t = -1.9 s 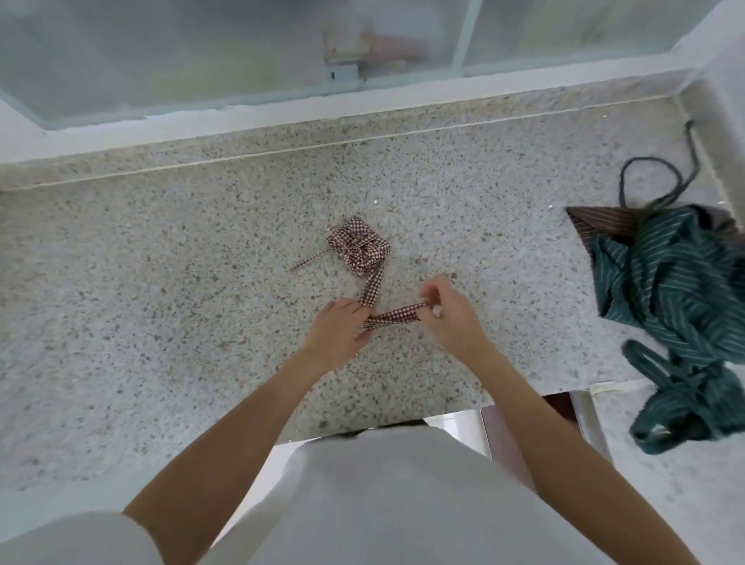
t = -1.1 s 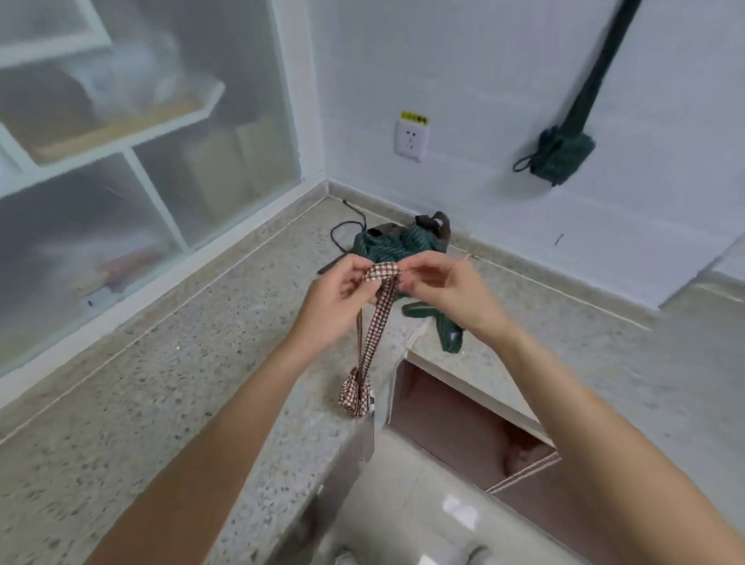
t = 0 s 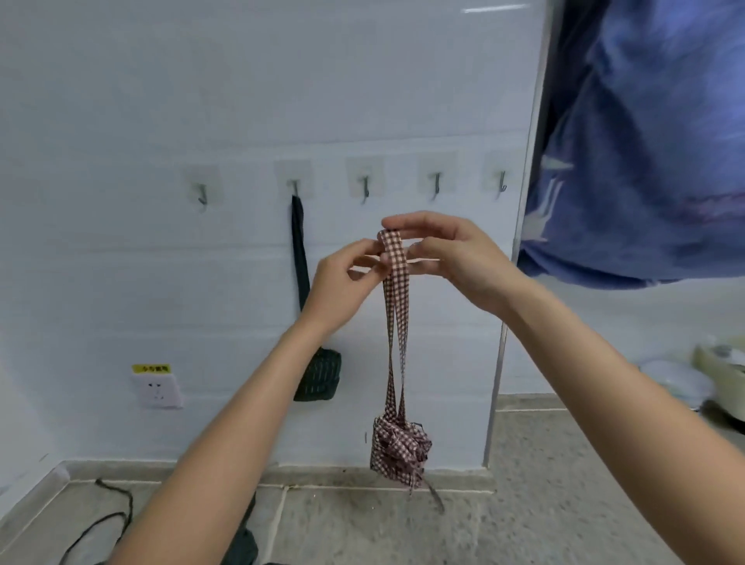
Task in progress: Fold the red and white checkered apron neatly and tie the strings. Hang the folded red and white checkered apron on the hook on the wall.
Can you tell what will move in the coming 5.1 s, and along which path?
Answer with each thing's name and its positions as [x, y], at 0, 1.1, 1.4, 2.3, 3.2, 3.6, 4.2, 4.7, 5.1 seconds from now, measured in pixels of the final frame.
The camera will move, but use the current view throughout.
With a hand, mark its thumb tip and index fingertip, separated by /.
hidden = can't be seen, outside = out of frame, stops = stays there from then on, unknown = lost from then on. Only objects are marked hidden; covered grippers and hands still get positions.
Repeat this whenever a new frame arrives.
red and white checkered apron: [400, 448] [361, 377] [369, 377] [383, 368] [386, 377] [386, 377] [386, 377] [386, 377] hidden
green striped apron: [241, 545] [241, 545] [241, 545] [241, 545] [241, 545] [241, 545] outside outside outside
left hand: [389, 260]/[396, 251] [362, 228]/[356, 230] [361, 215]/[359, 215] [371, 379]/[361, 353] [296, 400]/[306, 397] [188, 564]/[161, 528] outside/[161, 517] outside outside
right hand: [411, 253]/[384, 230] [373, 225]/[373, 227] [372, 211]/[377, 210] [384, 376]/[384, 351] [354, 414]/[353, 410] [230, 564]/[224, 516] [202, 546]/[192, 517] [202, 554]/[193, 526] outside

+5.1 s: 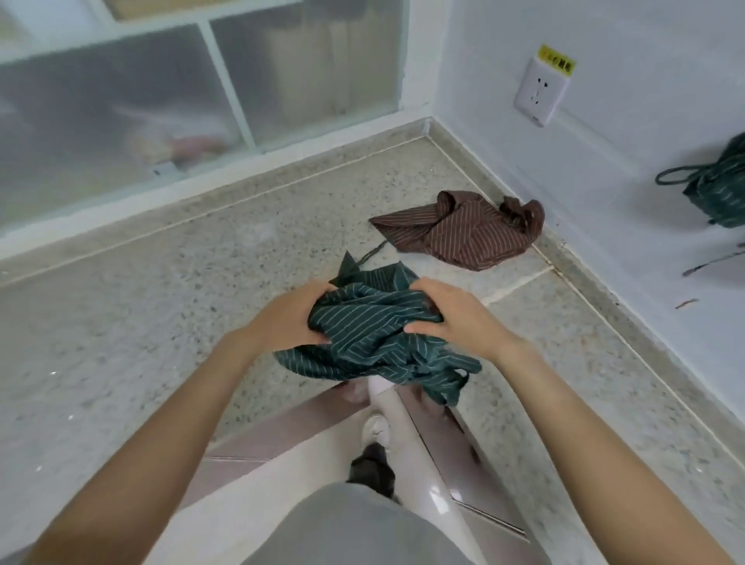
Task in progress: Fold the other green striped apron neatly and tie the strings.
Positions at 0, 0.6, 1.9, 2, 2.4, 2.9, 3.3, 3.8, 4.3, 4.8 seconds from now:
green striped apron: [372, 330] [66, 443] [34, 358] [71, 342] [63, 341] [74, 388] [168, 404] [187, 372] [162, 346] [125, 342]
left hand: [339, 338]/[344, 294] [129, 353]/[128, 339] [106, 314]/[137, 299] [98, 299]/[113, 281] [103, 314]/[114, 300] [64, 374]/[67, 363] [168, 477]/[177, 458] [228, 333]/[231, 298] [172, 330]/[163, 293] [93, 298]/[88, 281]
right hand: [402, 329]/[407, 300] [222, 305]/[241, 306] [169, 247]/[202, 233] [195, 263]/[231, 238] [115, 399]/[126, 342] [215, 345]/[204, 338] [314, 325]/[305, 301] [303, 282]/[302, 278] [233, 233]/[232, 235] [171, 234]/[170, 228]

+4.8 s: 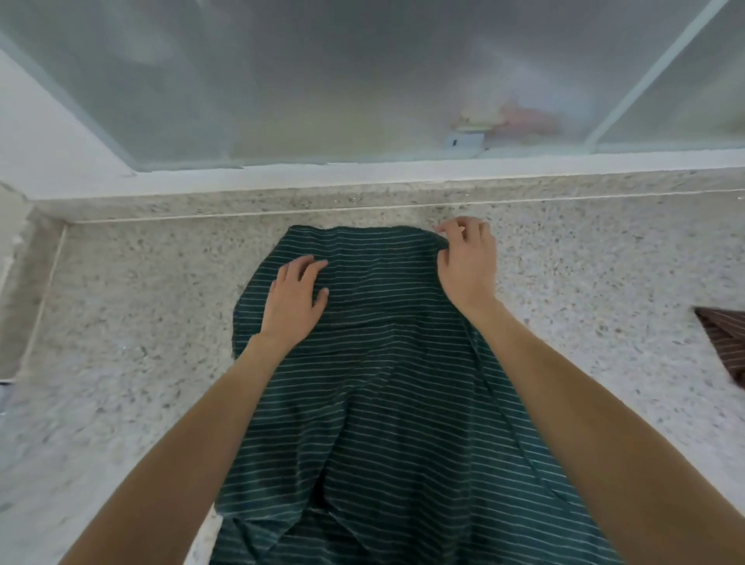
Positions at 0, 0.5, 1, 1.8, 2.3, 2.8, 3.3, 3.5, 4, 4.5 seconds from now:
green striped apron: [384, 402] [381, 380] [354, 352] [357, 375] [355, 367] [376, 369] [373, 356] [397, 364] [448, 371] [451, 394]
left hand: [325, 287]/[322, 261] [319, 244]/[309, 235] [244, 219]/[235, 199] [313, 279]/[289, 237] [520, 357]/[532, 330] [516, 394]/[521, 382] [516, 397]/[538, 376] [551, 389]/[559, 372] [602, 355]/[607, 308] [597, 441]/[589, 369]
right hand: [450, 246]/[444, 230] [477, 229]/[477, 227] [443, 196]/[441, 183] [417, 280]/[421, 257] [601, 415]/[629, 421] [568, 430]/[561, 427] [567, 424]/[566, 426] [613, 411]/[621, 406] [650, 351]/[643, 319] [638, 452]/[644, 454]

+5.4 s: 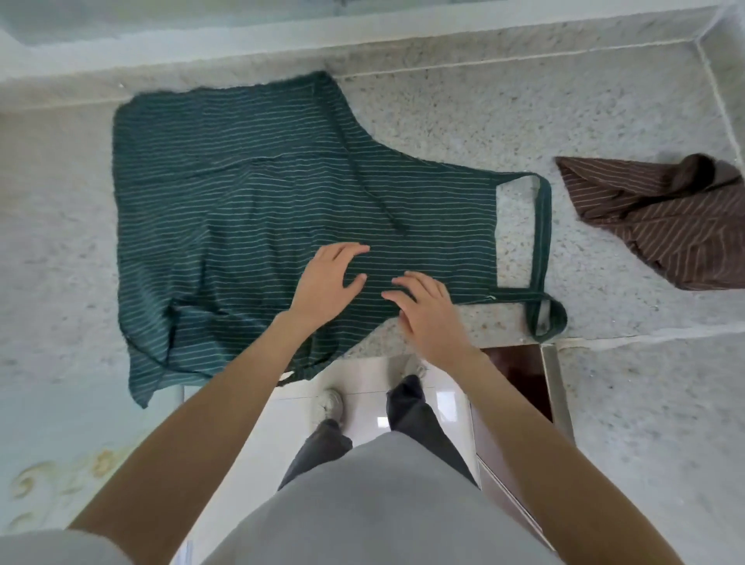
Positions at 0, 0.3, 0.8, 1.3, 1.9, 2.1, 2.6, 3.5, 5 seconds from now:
green striped apron: [279, 233] [261, 240] [229, 254] [243, 247] [219, 270] [228, 265] [210, 267] [217, 264] [253, 209]
left hand: [364, 272]/[365, 245] [232, 363]/[230, 336] [195, 384]/[195, 361] [232, 403]/[231, 358] [192, 364]/[200, 356] [188, 353]/[198, 345] [161, 389]/[186, 355] [78, 236]/[85, 229] [173, 162]/[172, 159]
right hand: [403, 311]/[389, 294] [290, 378]/[301, 346] [362, 374]/[351, 384] [326, 404]/[324, 365] [246, 399]/[254, 366] [229, 383]/[219, 358] [323, 388]/[311, 370] [324, 217]/[320, 206] [354, 93]/[358, 100]

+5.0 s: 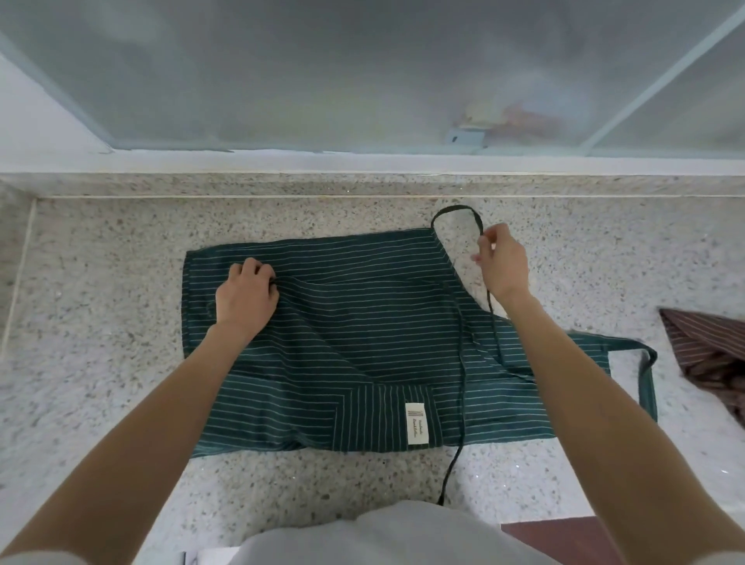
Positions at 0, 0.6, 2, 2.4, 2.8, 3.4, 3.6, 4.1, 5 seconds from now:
green striped apron: [367, 350] [367, 347] [352, 332] [352, 364] [367, 362] [388, 373] [391, 370] [401, 376] [396, 373]
left hand: [272, 283]/[266, 275] [271, 270]/[267, 267] [396, 324]/[383, 274] [387, 354]/[382, 300] [483, 383]/[489, 354] [501, 433]/[501, 408] [505, 437]/[503, 407] [517, 442]/[511, 404] [492, 449]/[499, 433]
right hand: [484, 237]/[483, 239] [422, 281]/[427, 276] [438, 337]/[457, 324] [507, 302]/[509, 301] [572, 368]/[579, 361] [605, 388]/[603, 388] [598, 380]/[610, 364] [604, 429]/[600, 425] [594, 418]/[572, 396]

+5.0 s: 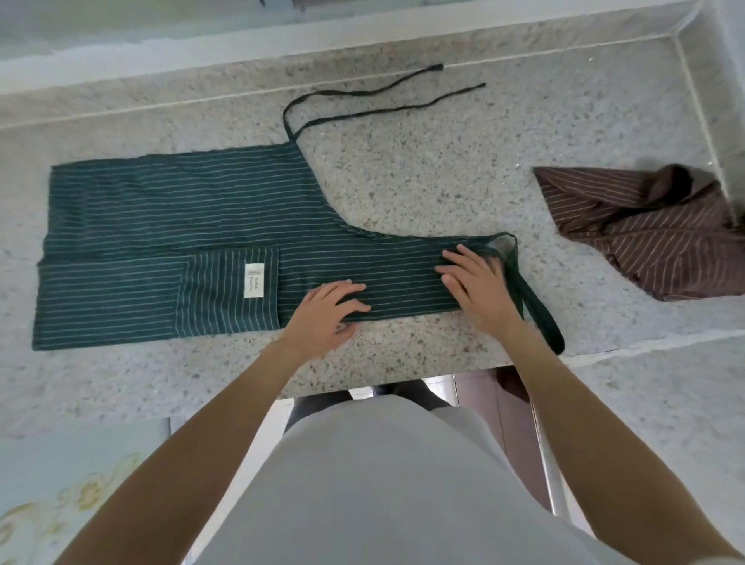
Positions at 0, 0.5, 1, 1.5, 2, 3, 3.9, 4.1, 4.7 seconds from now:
green striped apron: [239, 250] [232, 249] [238, 248] [225, 243] [221, 222] [226, 217] [230, 250] [232, 249] [233, 243]
left hand: [355, 321]/[365, 307] [326, 313]/[335, 292] [185, 340]/[184, 296] [124, 314]/[135, 313] [84, 221]/[87, 217] [151, 213]/[151, 195] [300, 271]/[294, 221] [300, 272]/[294, 220] [135, 287]/[137, 268]
right hand: [444, 274]/[435, 263] [462, 252]/[458, 242] [265, 318]/[258, 306] [289, 310]/[269, 295] [257, 169]/[266, 170] [254, 164]/[268, 158] [420, 229]/[425, 198] [433, 218]/[428, 194] [221, 279]/[220, 271]

